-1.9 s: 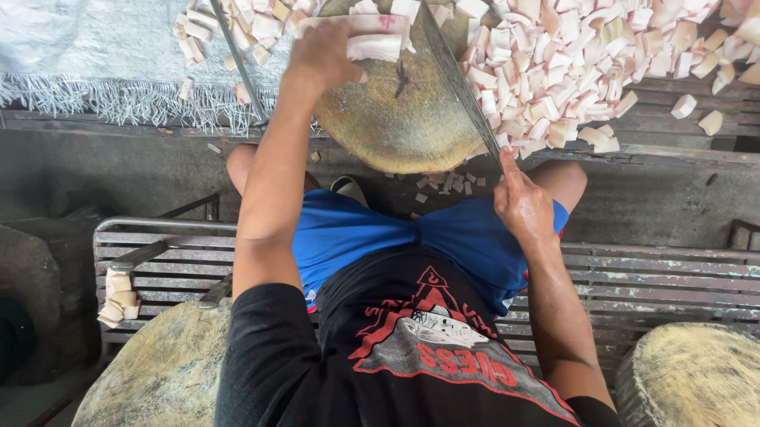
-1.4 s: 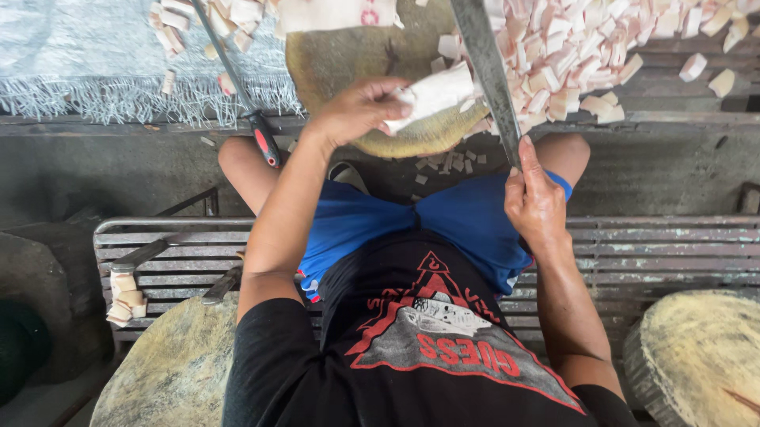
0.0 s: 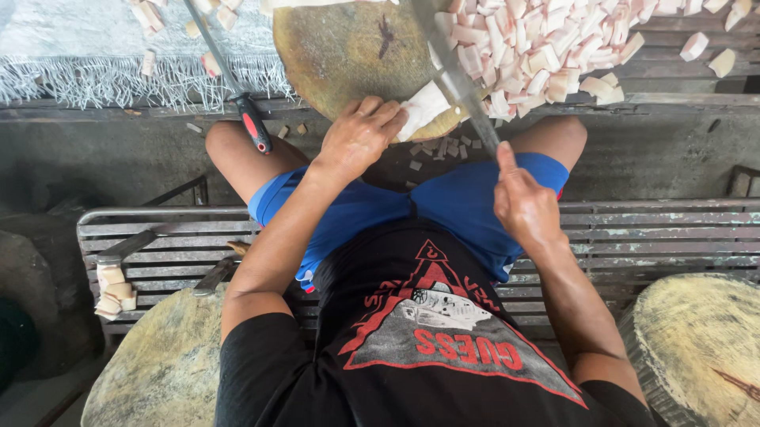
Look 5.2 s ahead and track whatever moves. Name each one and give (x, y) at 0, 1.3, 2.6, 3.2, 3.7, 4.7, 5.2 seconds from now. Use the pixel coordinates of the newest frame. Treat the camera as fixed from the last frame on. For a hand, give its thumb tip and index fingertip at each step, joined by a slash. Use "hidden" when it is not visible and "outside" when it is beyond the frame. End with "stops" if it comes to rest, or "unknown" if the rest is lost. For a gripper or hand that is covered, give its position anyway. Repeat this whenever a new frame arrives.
large machete-style knife: (457, 81) (443, 100) (576, 3) (540, 57) (508, 72) (452, 69) (507, 69)
long strip of pork skin with red mark: (318, 2) hidden outside outside (457, 69) (454, 85) (440, 91)
left hand: (386, 144)/(401, 118) (390, 127)/(406, 111) (349, 7)/outside (385, 37)/(395, 2) (419, 105)/(425, 84) (412, 121)/(419, 94) (434, 119)/(456, 94)
right hand: (506, 184)/(508, 146) (487, 198)/(488, 168) (570, 34)/outside (528, 126)/(558, 74) (518, 159)/(536, 120) (498, 176)/(501, 136) (521, 166)/(539, 131)

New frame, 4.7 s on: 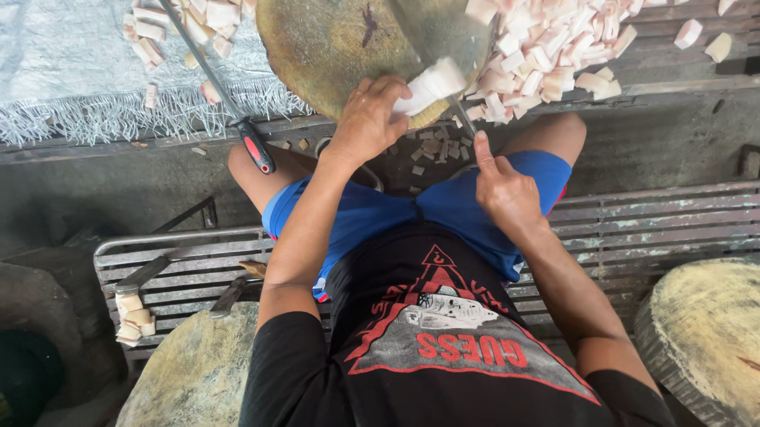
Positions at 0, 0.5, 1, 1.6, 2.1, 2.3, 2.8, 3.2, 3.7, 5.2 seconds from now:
large machete-style knife: (435, 71) (493, 66) (560, 75) (436, 82) (423, 85) (481, 70) (470, 76) (443, 84) (540, 21) (315, 42)
long strip of pork skin with red mark: (427, 89) (422, 95) (393, 109) (391, 111) (396, 106) (396, 110) (394, 112) (388, 119) hidden hidden
left hand: (401, 126)/(405, 99) (423, 122)/(441, 95) (370, 147)/(366, 104) (356, 155)/(366, 135) (368, 151)/(377, 132) (371, 145)/(379, 129) (376, 139)/(382, 127) (374, 132)/(378, 123) (411, 98)/(408, 65) unknown
right hand: (491, 172)/(489, 133) (512, 161)/(524, 125) (524, 175)/(550, 149) (484, 182)/(486, 148) (478, 184)/(471, 146) (501, 179)/(503, 143) (492, 183)/(496, 148) (484, 187)/(480, 151) (549, 84)/(554, 39) unknown

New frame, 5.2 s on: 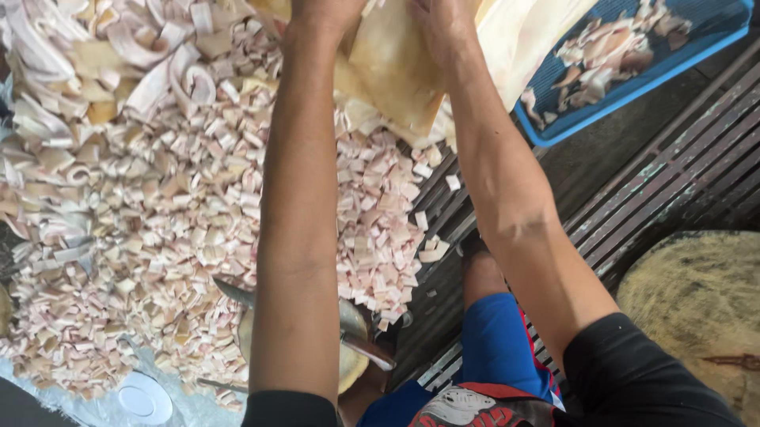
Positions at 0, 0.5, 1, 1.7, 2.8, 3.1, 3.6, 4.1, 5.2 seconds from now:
large machete-style knife: (303, 323) (303, 323) (303, 323) (303, 323) (303, 323) (303, 323) (261, 350) (251, 383) (306, 374)
honing steel with red and black handle: (226, 387) (226, 387) (226, 387) (226, 387) (226, 387) (219, 401) (206, 426) outside (343, 308)
large pork skin sheet with red stamped numbers: hidden outside (368, 10) (310, 393) outside outside outside stops

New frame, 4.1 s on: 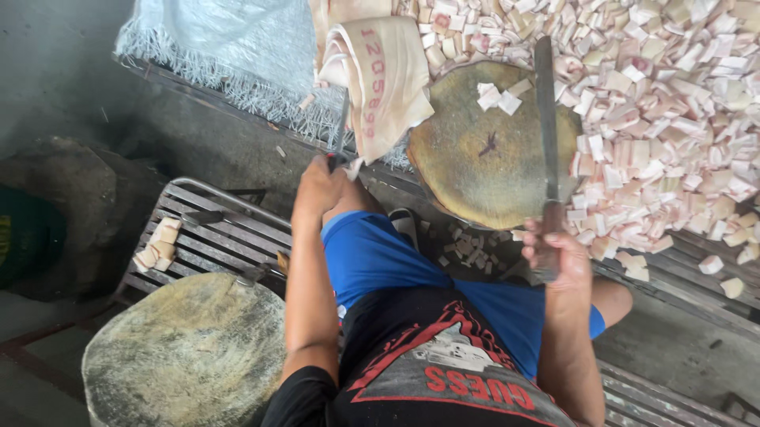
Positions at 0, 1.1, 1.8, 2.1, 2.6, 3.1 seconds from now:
large machete-style knife: (549, 148) (702, 195) (484, 179) (500, 177) outside outside
honing steel with red and black handle: (341, 128) (571, 207) (520, 113) (557, 147) (633, 248) (643, 202)
left hand: (342, 168)/(333, 170) (469, 241)/(477, 229) (447, 193)/(445, 186) (445, 228)/(447, 220) (505, 263)/(510, 258) (497, 240)/(502, 229)
right hand: (552, 238)/(545, 216) (573, 231)/(577, 230) (495, 277)/(503, 269) (598, 240)/(616, 235) (640, 264)/(640, 263) (598, 255)/(602, 250)

